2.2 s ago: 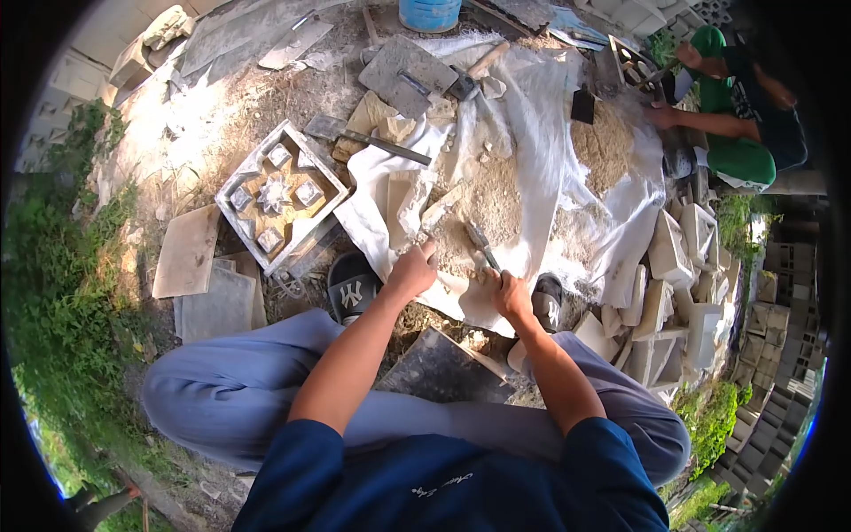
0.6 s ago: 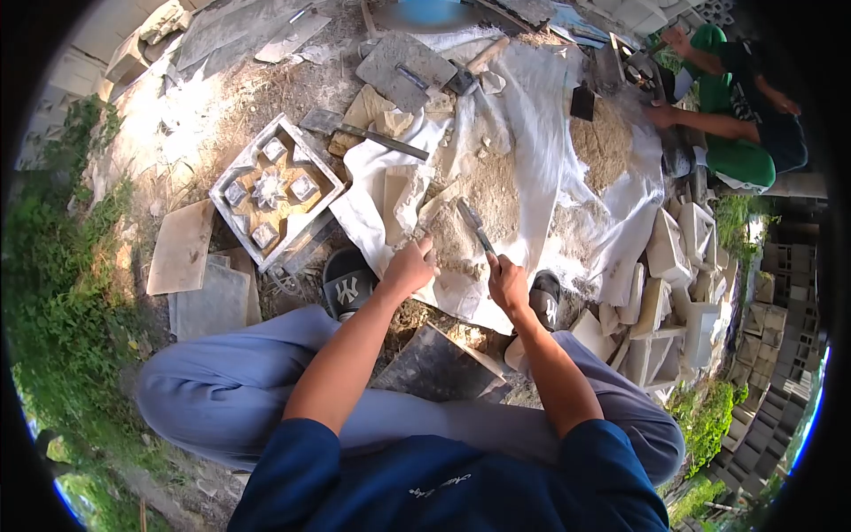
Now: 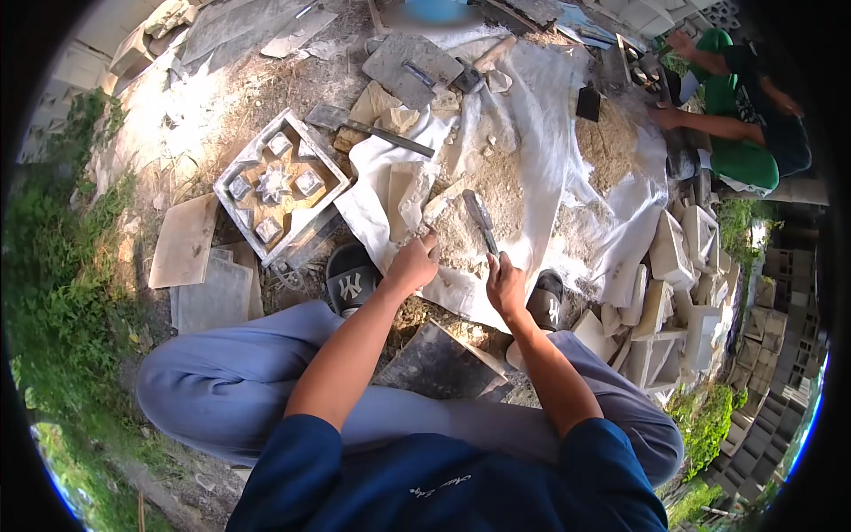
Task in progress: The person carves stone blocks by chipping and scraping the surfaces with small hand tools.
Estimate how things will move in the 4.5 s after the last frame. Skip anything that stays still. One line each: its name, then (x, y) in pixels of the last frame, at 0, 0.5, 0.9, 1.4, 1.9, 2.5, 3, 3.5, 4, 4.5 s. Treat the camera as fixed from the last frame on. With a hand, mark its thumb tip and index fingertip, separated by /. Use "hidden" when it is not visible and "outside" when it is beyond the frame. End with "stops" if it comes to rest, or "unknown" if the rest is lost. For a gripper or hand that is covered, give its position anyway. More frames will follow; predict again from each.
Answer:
flat metal scraper with green handle: (481, 225) (474, 227) (465, 231) (477, 225) (475, 214) (474, 222) (480, 218) (492, 203) (498, 193) (501, 187)
right hand: (487, 258)/(495, 269) (483, 258)/(491, 269) (479, 260)/(488, 270) (478, 257)/(486, 271) (482, 247)/(491, 261) (483, 250)/(493, 261) (486, 246)/(494, 258) (493, 236)/(496, 253) (498, 230)/(499, 247) (510, 215)/(513, 239)

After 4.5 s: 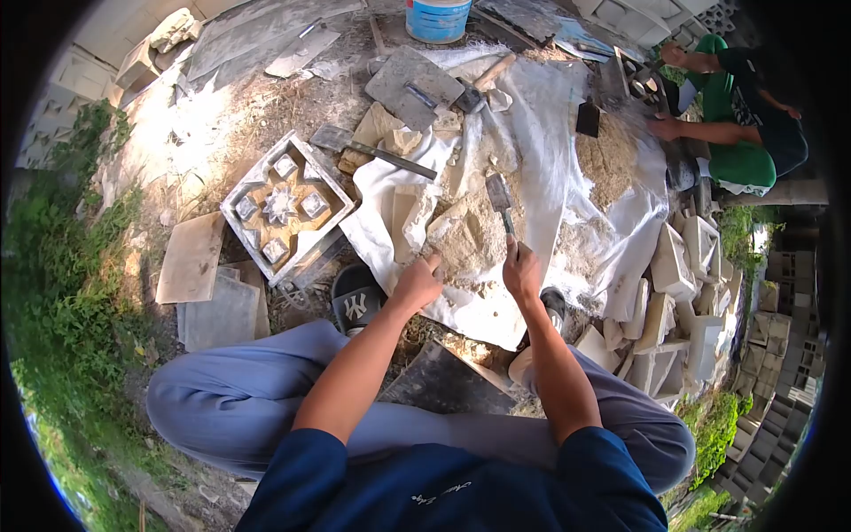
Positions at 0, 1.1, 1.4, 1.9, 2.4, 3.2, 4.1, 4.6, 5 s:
flat metal scraper with green handle: (503, 207) (509, 212) (489, 254) (497, 222) (502, 221) (500, 236) (517, 243) (516, 246) (522, 256)
right hand: (511, 235)/(514, 259) (524, 228)/(535, 237) (504, 272)/(516, 281) (500, 256)/(499, 270) (502, 256)/(501, 271) (508, 260)/(508, 279) (517, 267)/(517, 284) (517, 268)/(517, 285) (522, 282)/(522, 296)

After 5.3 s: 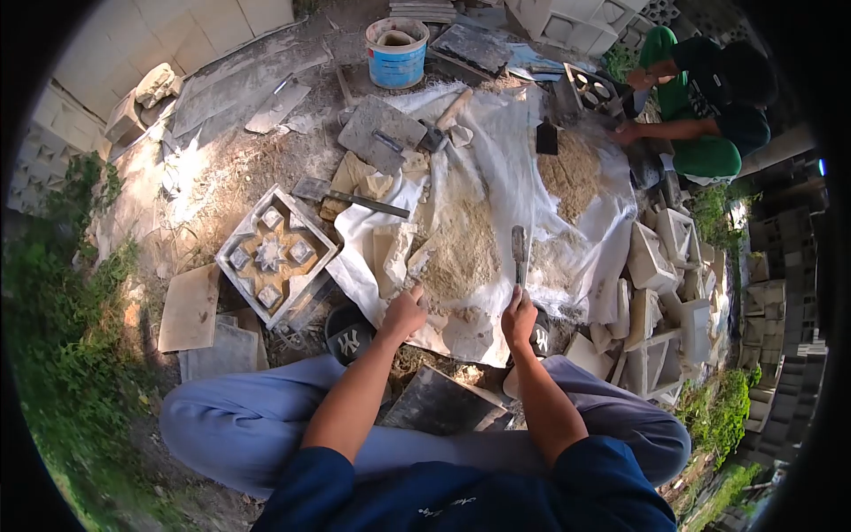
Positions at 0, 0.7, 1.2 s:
flat metal scraper with green handle: (519, 257) (494, 282) (490, 277)
right hand: (517, 288)/(513, 302) (498, 306)/(500, 320) (492, 301)/(496, 316)

